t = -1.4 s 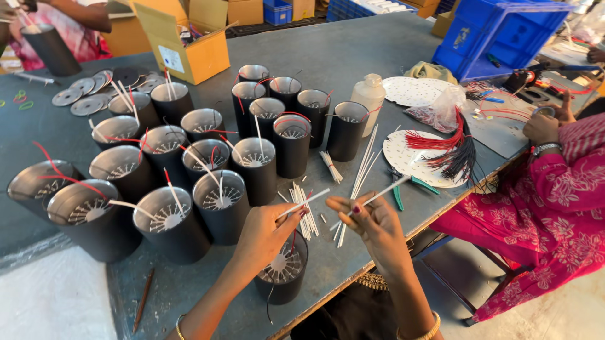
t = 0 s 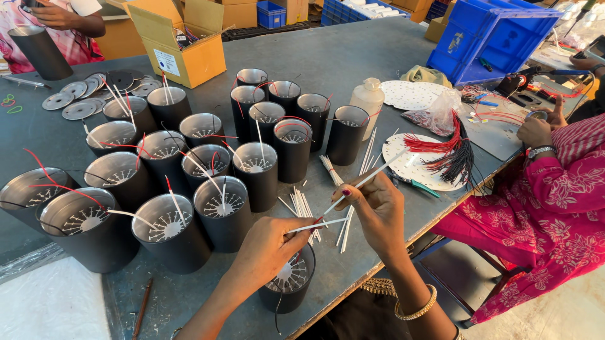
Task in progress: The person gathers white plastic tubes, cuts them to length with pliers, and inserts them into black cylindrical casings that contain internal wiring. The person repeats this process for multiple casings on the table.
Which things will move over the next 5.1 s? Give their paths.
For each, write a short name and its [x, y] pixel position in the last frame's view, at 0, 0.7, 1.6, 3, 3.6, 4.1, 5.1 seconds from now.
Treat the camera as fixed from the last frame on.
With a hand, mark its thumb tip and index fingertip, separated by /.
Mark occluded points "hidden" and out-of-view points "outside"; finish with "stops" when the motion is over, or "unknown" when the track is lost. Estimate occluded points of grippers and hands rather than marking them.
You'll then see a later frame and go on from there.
white plastic tube: [364, 181] [366, 185] [340, 204] [302, 225] [301, 231] [300, 238] [300, 238]
white plastic tube: [317, 225] [314, 227] [303, 235] [243, 233] [319, 258] [385, 219] [350, 223]
left hand: [308, 236]/[317, 224] [307, 235]/[317, 224] [294, 260]/[297, 251] [221, 241]/[227, 256] [262, 273]/[260, 288] [285, 301]/[282, 293] [282, 258]/[288, 251]
right hand: [347, 188]/[350, 188] [344, 193]/[346, 191] [322, 221]/[313, 216] [303, 255]/[298, 251] [297, 283]/[280, 251] [367, 226]/[358, 222] [327, 228]/[320, 227]

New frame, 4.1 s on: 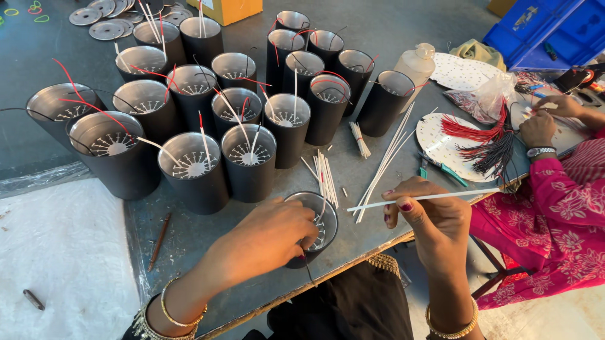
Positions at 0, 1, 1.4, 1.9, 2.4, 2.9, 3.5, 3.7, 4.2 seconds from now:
white plastic tube: [423, 197] [385, 195] [373, 200] [344, 204] [334, 183] [330, 187] [300, 220] [302, 224] hidden
left hand: [302, 256]/[301, 249] [308, 216]/[314, 210] [308, 219]/[312, 215] [304, 227]/[307, 223] [301, 227]/[295, 218] [288, 219]/[285, 216] [274, 213]/[273, 196] [270, 235]/[280, 173] [322, 263]/[341, 170]
right hand: [404, 201]/[392, 196] [360, 195]/[351, 193] [349, 203]/[342, 202] [327, 213]/[323, 206] [319, 199]/[316, 195] [312, 206]/[305, 205] [294, 232]/[288, 224] [295, 234]/[292, 225] [358, 209]/[350, 208]

